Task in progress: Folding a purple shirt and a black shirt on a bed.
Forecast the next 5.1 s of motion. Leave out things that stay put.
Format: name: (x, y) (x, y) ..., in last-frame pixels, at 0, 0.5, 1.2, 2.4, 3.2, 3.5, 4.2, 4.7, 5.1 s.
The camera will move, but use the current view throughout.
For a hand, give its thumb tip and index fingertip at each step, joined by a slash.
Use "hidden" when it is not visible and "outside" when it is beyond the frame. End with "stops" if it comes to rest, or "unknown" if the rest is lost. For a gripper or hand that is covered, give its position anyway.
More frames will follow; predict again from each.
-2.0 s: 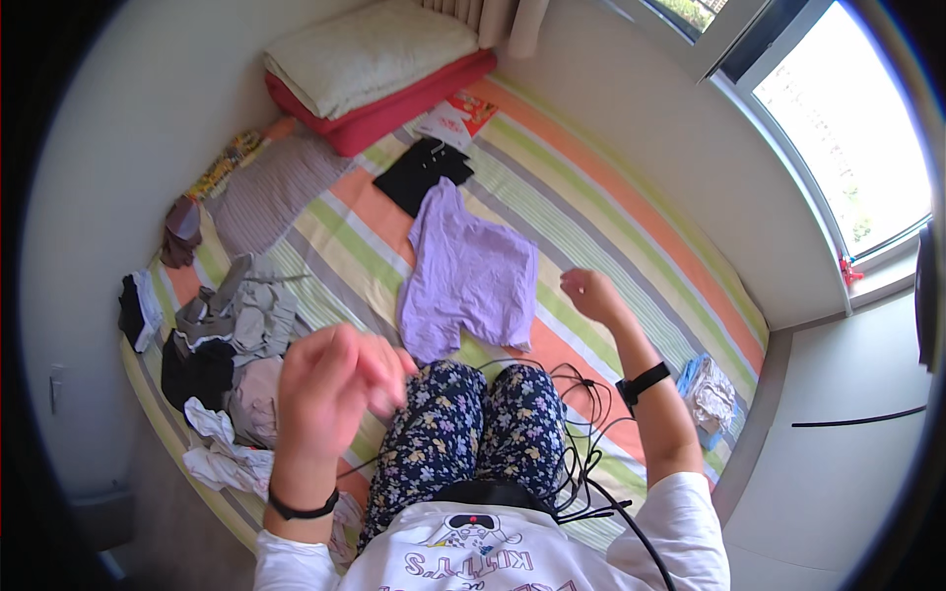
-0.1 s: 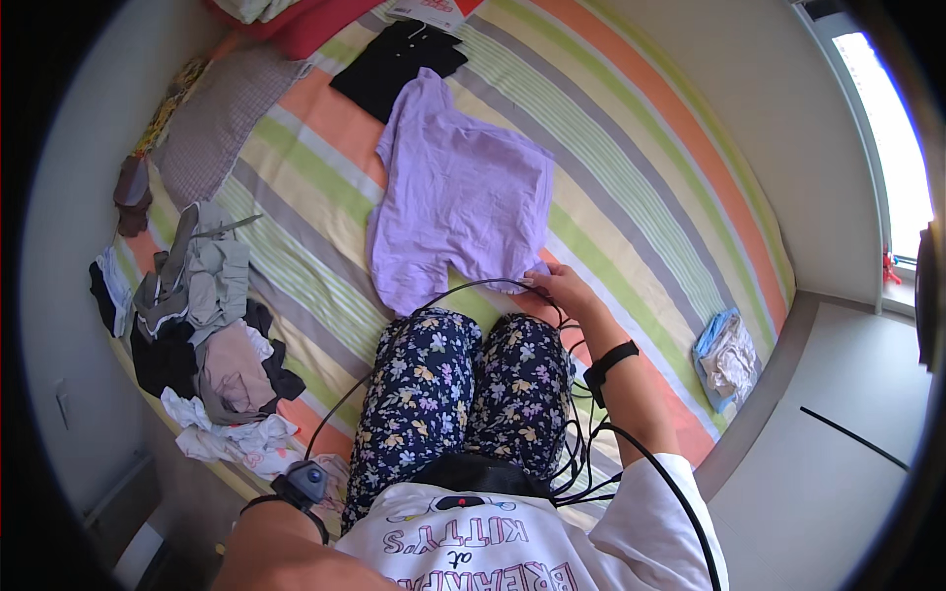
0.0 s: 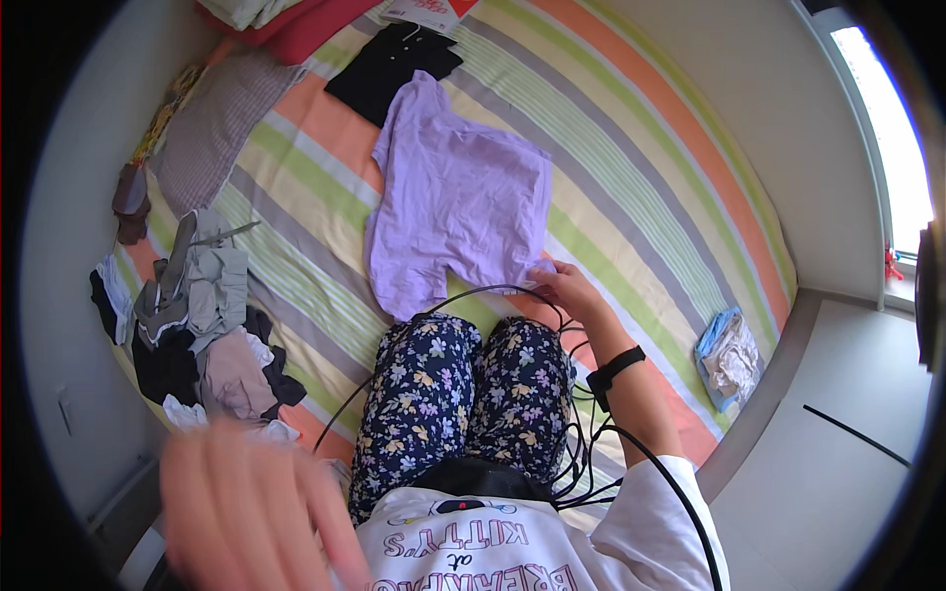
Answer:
purple T-shirt: (460, 207) (467, 194) (491, 128) (291, 325) (313, 384) (401, 92) (483, 176) (484, 183) (484, 175)
left hand: (207, 490)/(250, 511) (379, 270)/(380, 266) outside (93, 206)/(107, 151) (95, 193)/(113, 143) outside (400, 277)/(386, 253) (416, 110)/(386, 112) (402, 102)/(382, 96)
right hand: (532, 269)/(528, 272) (576, 233)/(568, 246) (686, 61)/(680, 63) (503, 250)/(474, 262) (522, 222)/(509, 227) (663, 49)/(651, 59) (573, 265)/(578, 271) (574, 124)/(583, 126) (567, 112)/(581, 104)

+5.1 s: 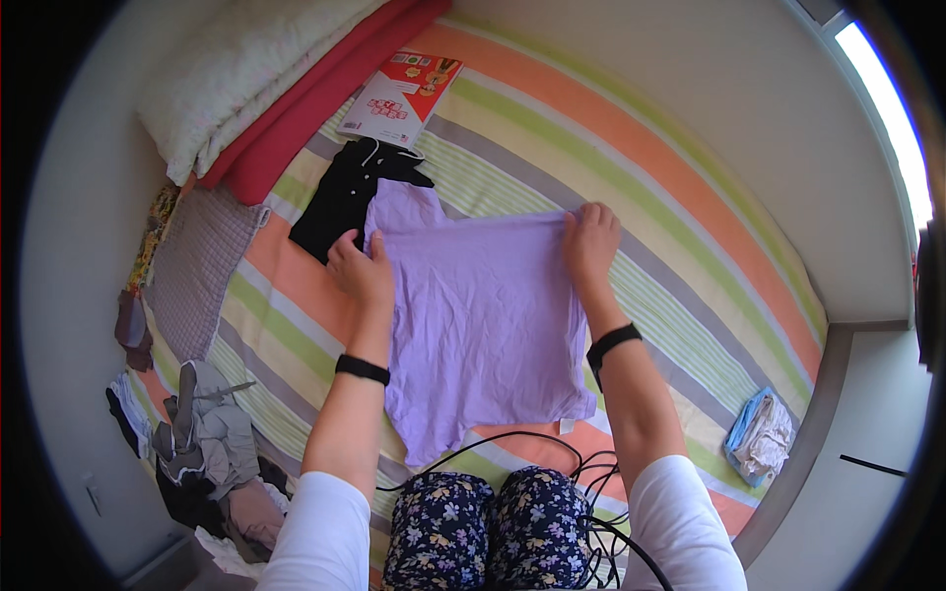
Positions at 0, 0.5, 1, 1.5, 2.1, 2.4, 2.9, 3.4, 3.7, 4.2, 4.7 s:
purple T-shirt: (479, 321) (480, 317) (480, 317) (480, 317) (480, 317) (480, 317) (480, 317) (480, 317) (477, 318) (478, 301) (479, 298)
left hand: (377, 239)/(356, 232) (424, 297)/(401, 263) (424, 366)/(405, 330) (428, 397)/(413, 361) (416, 333)/(403, 296) (454, 297)/(445, 257) (440, 296)/(420, 258) (360, 398)/(351, 364) (396, 435)/(423, 412) (378, 344)/(390, 341) (404, 326)/(400, 342)
right hand: (565, 219)/(580, 206) (566, 239)/(579, 211) (588, 323)/(603, 293) (541, 374)/(543, 341) (554, 313)/(559, 282) (495, 284)/(499, 250) (559, 266)/(580, 235) (613, 367)/(624, 336) (564, 418)/(555, 396) (587, 335)/(578, 328) (575, 355)/(574, 342)

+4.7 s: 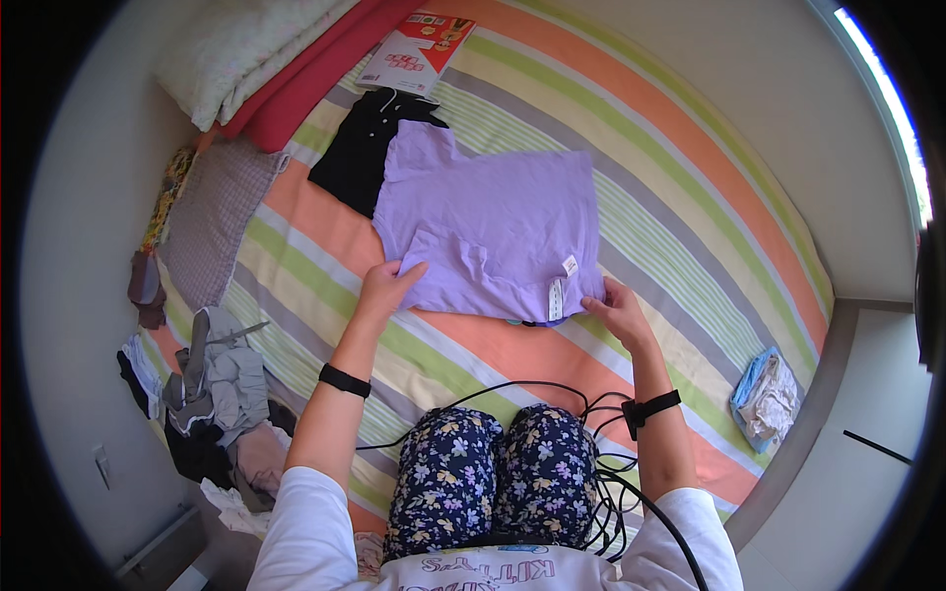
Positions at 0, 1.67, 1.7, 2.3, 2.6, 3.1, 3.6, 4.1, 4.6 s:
left hand: (418, 263)/(413, 279) (393, 254)/(376, 220) (407, 258)/(392, 223) (490, 299)/(493, 272) (488, 299)/(496, 274) (400, 233)/(382, 204) (414, 162)/(387, 144) (409, 187)/(410, 167) (397, 255)/(414, 243)
right hand: (584, 294)/(583, 283) (566, 255)/(583, 223) (555, 258)/(570, 224) (505, 239)/(506, 230) (501, 226)/(505, 214) (594, 208)/(601, 181) (571, 175)/(554, 159) (583, 189)/(579, 184) (596, 231)/(592, 215)

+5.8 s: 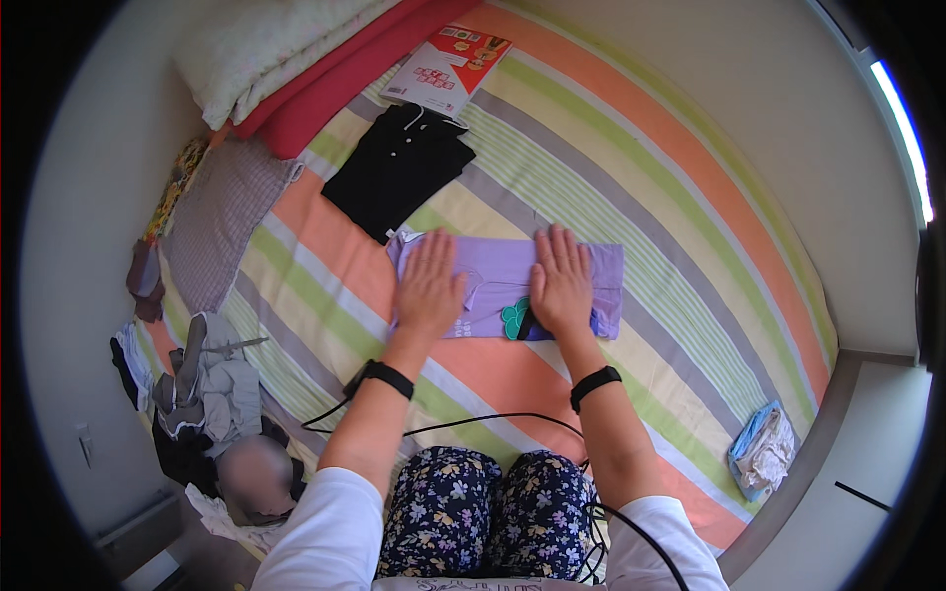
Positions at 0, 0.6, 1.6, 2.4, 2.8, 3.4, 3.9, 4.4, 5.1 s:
purple T-shirt: (503, 287) (503, 287) (504, 282) (441, 288) (448, 285) (479, 239) (501, 309) (494, 325) (480, 318)
left hand: (462, 275)/(449, 237) (489, 280)/(479, 245) (545, 320)/(533, 281) (399, 315)/(434, 287) (405, 300)/(402, 285) (399, 271)/(462, 267) (454, 364)/(427, 338) (494, 382)/(462, 341) (461, 355)/(464, 330)
right hand: (539, 266)/(545, 232) (516, 274)/(524, 242) (603, 260)/(608, 252) (474, 275)/(482, 257) (479, 293)/(512, 282) (499, 306)/(492, 268) (461, 378)/(454, 348) (525, 275)/(523, 246) (532, 294)/(528, 282)

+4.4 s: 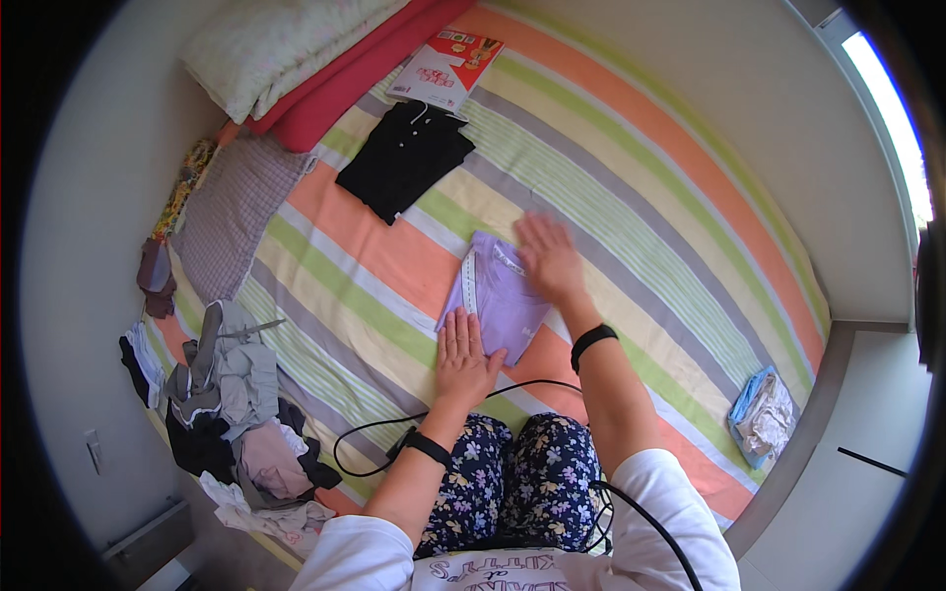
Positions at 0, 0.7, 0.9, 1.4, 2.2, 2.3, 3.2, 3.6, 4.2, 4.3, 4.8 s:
purple T-shirt: (498, 298) (488, 284) (479, 308) (473, 306) (473, 306) (473, 306) (552, 380) (741, 395) (764, 417) (764, 415) (798, 420)
left hand: (501, 353)/(469, 315) (470, 322)/(472, 301) (437, 323)/(440, 316) (467, 328)/(450, 290) (444, 329)/(413, 301) (427, 334)/(396, 320) (543, 434)/(536, 384) (457, 466)/(465, 435) (459, 456)/(467, 434) stops
right hand: (525, 251)/(522, 224) (533, 259)/(529, 251) (543, 272)/(539, 267) (464, 305)/(460, 268) (542, 251)/(550, 221) (544, 268)/(548, 242) (581, 358)/(569, 343) (758, 403)/(752, 386) (760, 434)/(755, 424) (751, 429)/(746, 422) (795, 417)/(793, 407)

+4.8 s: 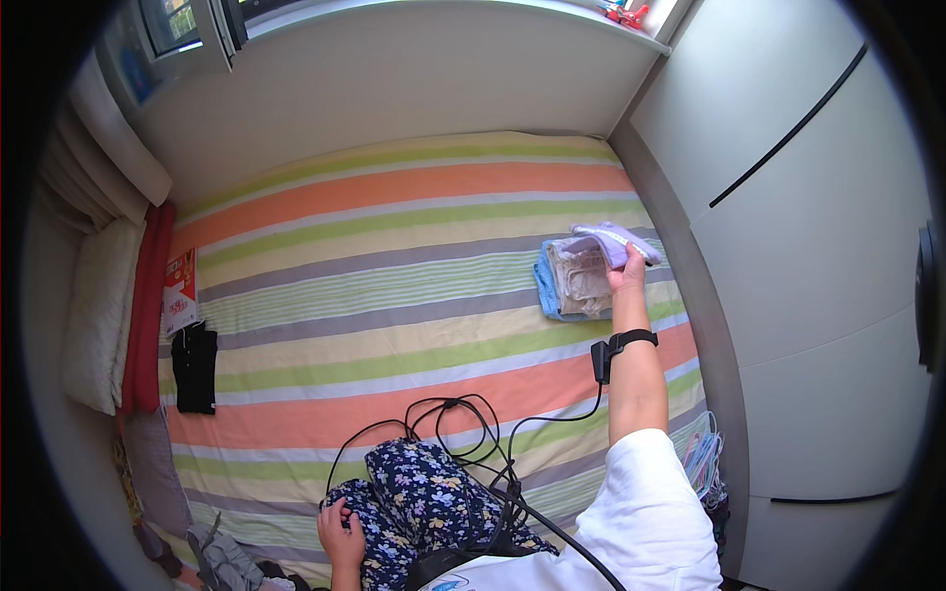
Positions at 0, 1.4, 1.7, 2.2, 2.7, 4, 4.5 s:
purple T-shirt: (618, 244) (584, 281) stops
large black T-shirt: outside outside outside outside hidden (230, 579) (329, 511)
left hand: (354, 518)/(344, 503) (327, 513)/(318, 503) outside outside unknown
right hand: (628, 241)/(621, 236) (541, 351)/(540, 353) (524, 359)/(523, 360) (509, 315)/(507, 313) (260, 570)/(195, 520) (535, 462)/(493, 484) (456, 458)/(463, 457)

